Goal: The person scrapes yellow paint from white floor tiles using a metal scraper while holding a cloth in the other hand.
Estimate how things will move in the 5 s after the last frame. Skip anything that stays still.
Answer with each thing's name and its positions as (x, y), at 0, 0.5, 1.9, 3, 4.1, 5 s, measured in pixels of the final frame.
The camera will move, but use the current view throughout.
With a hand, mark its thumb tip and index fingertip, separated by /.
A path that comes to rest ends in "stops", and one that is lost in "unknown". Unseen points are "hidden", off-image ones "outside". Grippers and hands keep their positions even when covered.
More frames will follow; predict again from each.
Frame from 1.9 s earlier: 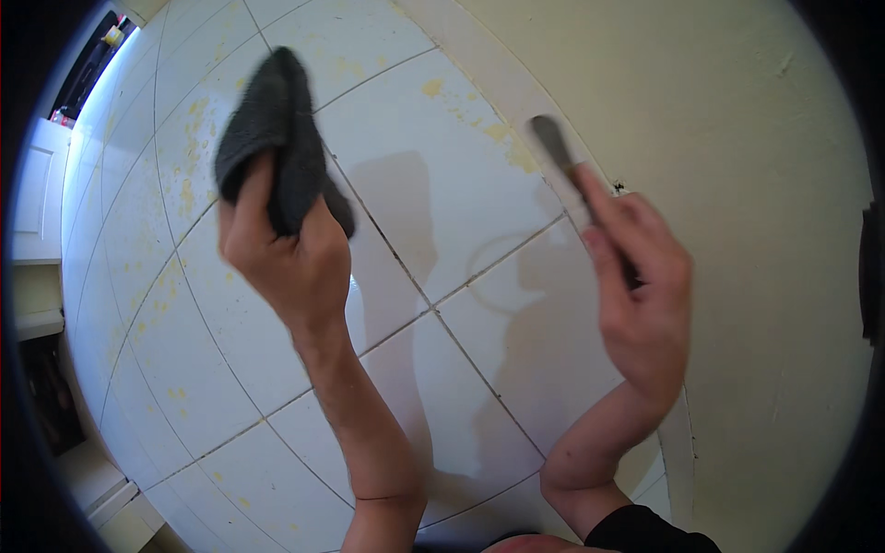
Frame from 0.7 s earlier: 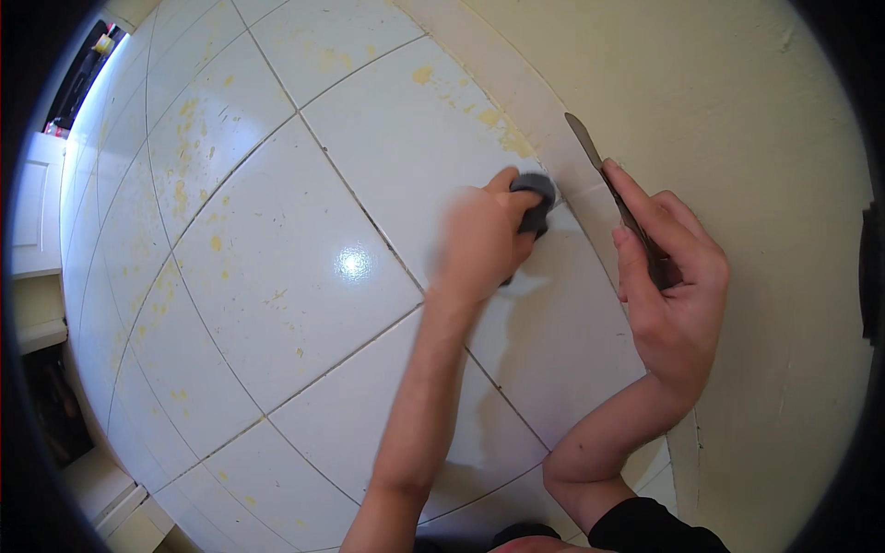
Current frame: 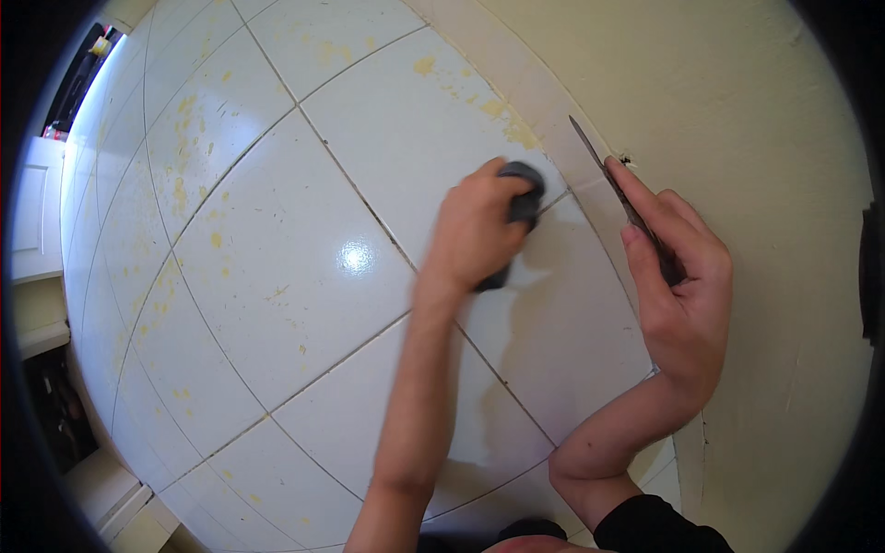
dark gray cloth: (517, 205) (344, 165) (523, 219) (395, 157) stops
metal scraper: (619, 195) (618, 199) (578, 318) (557, 197) (531, 173) (531, 173)
left hand: (506, 213)/(516, 183) (355, 169)/(344, 137) (529, 258)/(553, 244) (422, 173)/(422, 142) stops
right hand: (635, 231)/(617, 165) (631, 234)/(622, 175) (628, 366)/(590, 316) (580, 247)/(556, 202) (540, 201)/(529, 178) (538, 194)/(532, 173)

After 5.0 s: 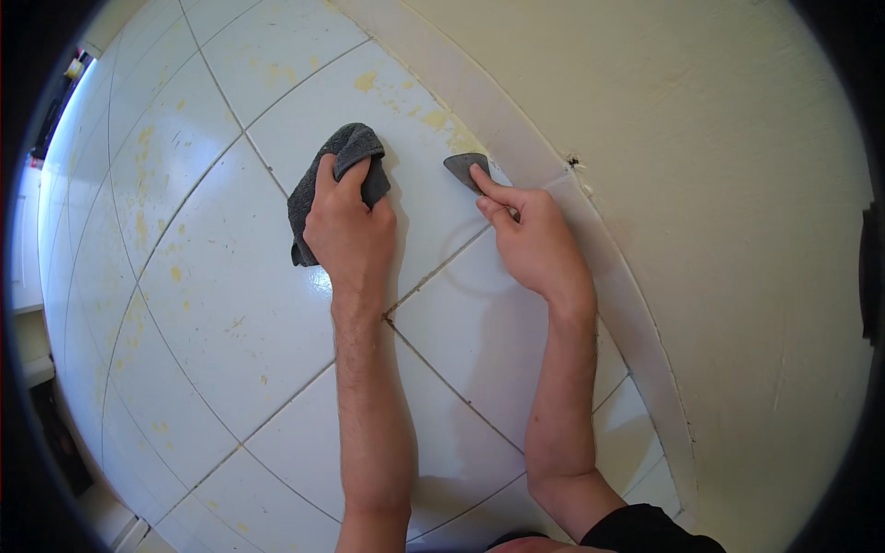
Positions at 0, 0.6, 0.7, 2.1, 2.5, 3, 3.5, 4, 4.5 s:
metal scraper: (481, 184) (483, 184) (480, 182) (473, 187) (484, 188) (491, 191) (490, 190) (496, 204) (500, 192)
right hand: (489, 206)/(482, 184) (486, 203)/(478, 182) (486, 203)/(478, 182) (479, 208)/(472, 188) (488, 207)/(478, 183) (498, 207)/(489, 188) (495, 206)/(487, 180) (518, 228)/(505, 196) (514, 218)/(503, 184)

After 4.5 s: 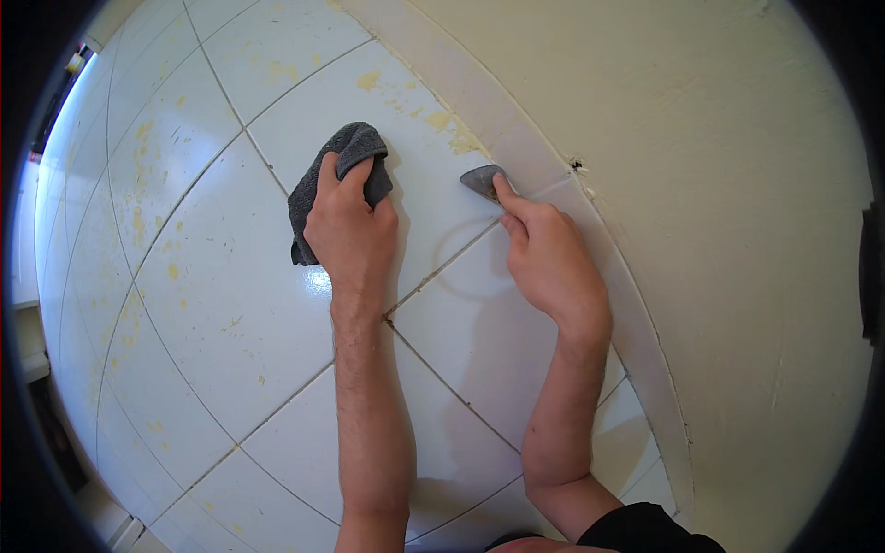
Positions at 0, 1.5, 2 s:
metal scraper: (499, 194) (490, 185) (483, 183)
right hand: (513, 220)/(502, 186) (501, 207)/(492, 182) (493, 207)/(488, 185)

